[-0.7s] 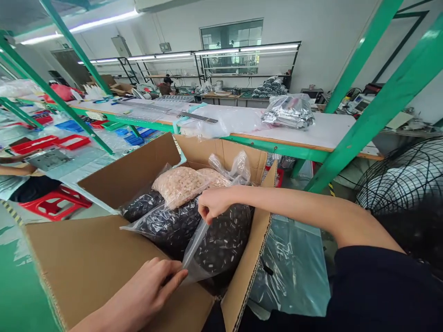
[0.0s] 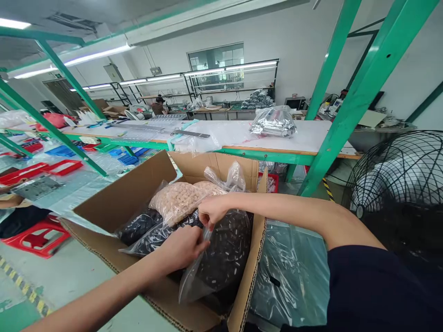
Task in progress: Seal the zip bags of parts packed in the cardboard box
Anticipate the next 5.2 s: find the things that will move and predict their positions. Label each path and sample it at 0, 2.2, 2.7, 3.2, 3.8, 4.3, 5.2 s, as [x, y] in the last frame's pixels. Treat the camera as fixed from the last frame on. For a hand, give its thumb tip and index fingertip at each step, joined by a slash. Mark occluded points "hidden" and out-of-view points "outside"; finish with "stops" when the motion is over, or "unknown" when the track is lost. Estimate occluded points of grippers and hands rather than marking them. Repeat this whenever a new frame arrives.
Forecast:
small blue-tipped tool: hidden hidden hidden hidden [181, 199] [174, 196] [172, 195]
right hand: [211, 231]/[209, 228] [216, 207]/[241, 199] [197, 196]/[203, 204] [188, 206]/[192, 211] [189, 200]/[192, 204] [183, 204]/[188, 208] [186, 210]/[197, 211]

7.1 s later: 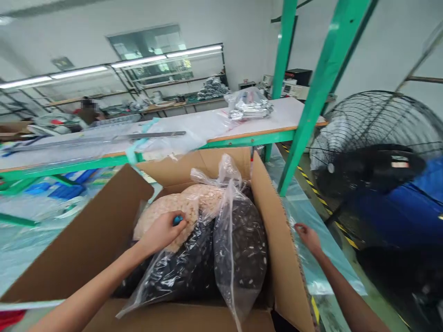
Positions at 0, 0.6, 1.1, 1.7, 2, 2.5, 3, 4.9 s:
zip bag of beige parts: [165, 217] [156, 221] [154, 223] [154, 224] [157, 223] stops
left hand: [187, 219]/[186, 224] [174, 239]/[176, 237] [184, 219]/[177, 221] [195, 215]/[193, 217] [195, 215]/[194, 218] [196, 217]/[191, 219] [196, 218]/[192, 221] [190, 228]/[191, 230]
right hand: [295, 225]/[295, 227] [198, 205]/[190, 206] [191, 202]/[193, 204] [192, 204]/[195, 208] stops

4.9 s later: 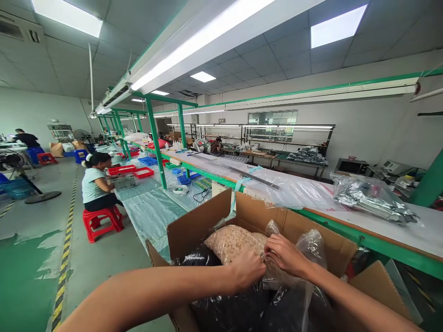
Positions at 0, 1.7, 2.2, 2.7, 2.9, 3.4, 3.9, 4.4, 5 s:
small blue-tipped tool: hidden [263, 256] [256, 265] [248, 270] [244, 271] [256, 263] [266, 255] [255, 263] [238, 266]
left hand: [253, 273]/[252, 276] [260, 261]/[256, 257] [253, 271]/[249, 265] unknown
right hand: [268, 253]/[269, 257] [267, 251]/[269, 253] [269, 247]/[270, 251] [268, 246]/[270, 249] [268, 245]/[269, 248] [272, 247]/[271, 248] [271, 244]/[269, 248] [271, 243]/[269, 247] [269, 252]/[265, 245]

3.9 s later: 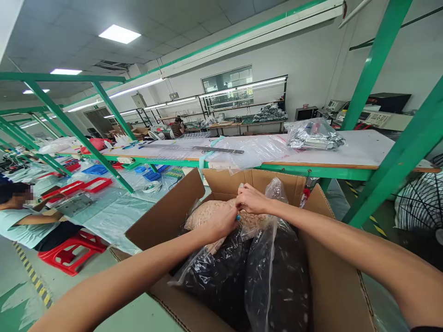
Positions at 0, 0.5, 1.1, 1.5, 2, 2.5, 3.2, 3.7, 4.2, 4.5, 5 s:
zip bag of beige parts: [210, 219] [212, 217] [213, 219] [210, 220] [211, 220] [212, 219] [211, 218] [211, 219] [203, 218] [198, 219] [204, 219]
small blue-tipped tool: [238, 218] [230, 228] [213, 239] [215, 240] [220, 239] [223, 238] [224, 235] [214, 241] [194, 216] [183, 213] [197, 224]
left hand: [233, 220]/[232, 220] [225, 233]/[223, 232] [216, 242]/[212, 246] [218, 245]/[216, 247] [220, 243]/[216, 244] [220, 243]/[218, 243] [222, 239]/[220, 240] [215, 244]/[213, 247] [191, 221]/[195, 223] [185, 216]/[189, 218] [198, 225]/[198, 228]
right hand: [241, 207]/[240, 210] [241, 206]/[240, 209] [240, 214]/[236, 210] [230, 229]/[230, 228] [232, 231]/[232, 230] [233, 229]/[233, 230] [233, 228]/[233, 229] [231, 231]/[232, 228] [220, 207]/[221, 209] [211, 206]/[210, 208] [216, 218]/[217, 220]

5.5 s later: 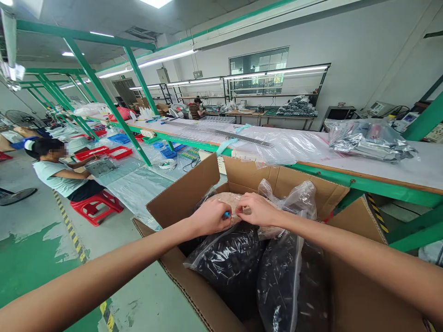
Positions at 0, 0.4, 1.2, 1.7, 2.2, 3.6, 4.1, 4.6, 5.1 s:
small blue-tipped tool: [226, 214] [230, 212] [230, 209] [224, 212] [224, 211] [235, 218] stops
left hand: [227, 217]/[227, 220] [232, 216]/[231, 219] [234, 216]/[231, 219] [234, 216]/[232, 221] [239, 218]/[231, 224] [236, 222]/[237, 222] [234, 224]/[234, 226] stops
right hand: [240, 213]/[240, 216] [244, 217]/[242, 218] [240, 216]/[239, 218] [243, 219]/[242, 216] [240, 222]/[242, 216] [243, 223]/[245, 221] stops

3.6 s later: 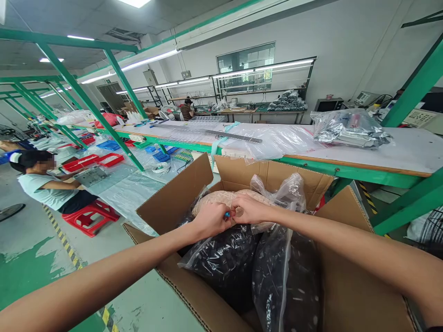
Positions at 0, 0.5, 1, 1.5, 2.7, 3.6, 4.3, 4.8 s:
left hand: [228, 219]/[229, 219] [226, 221]/[226, 223] [226, 223]/[225, 225] [225, 222]/[224, 226] [225, 222]/[225, 225] [238, 225]/[234, 219] stops

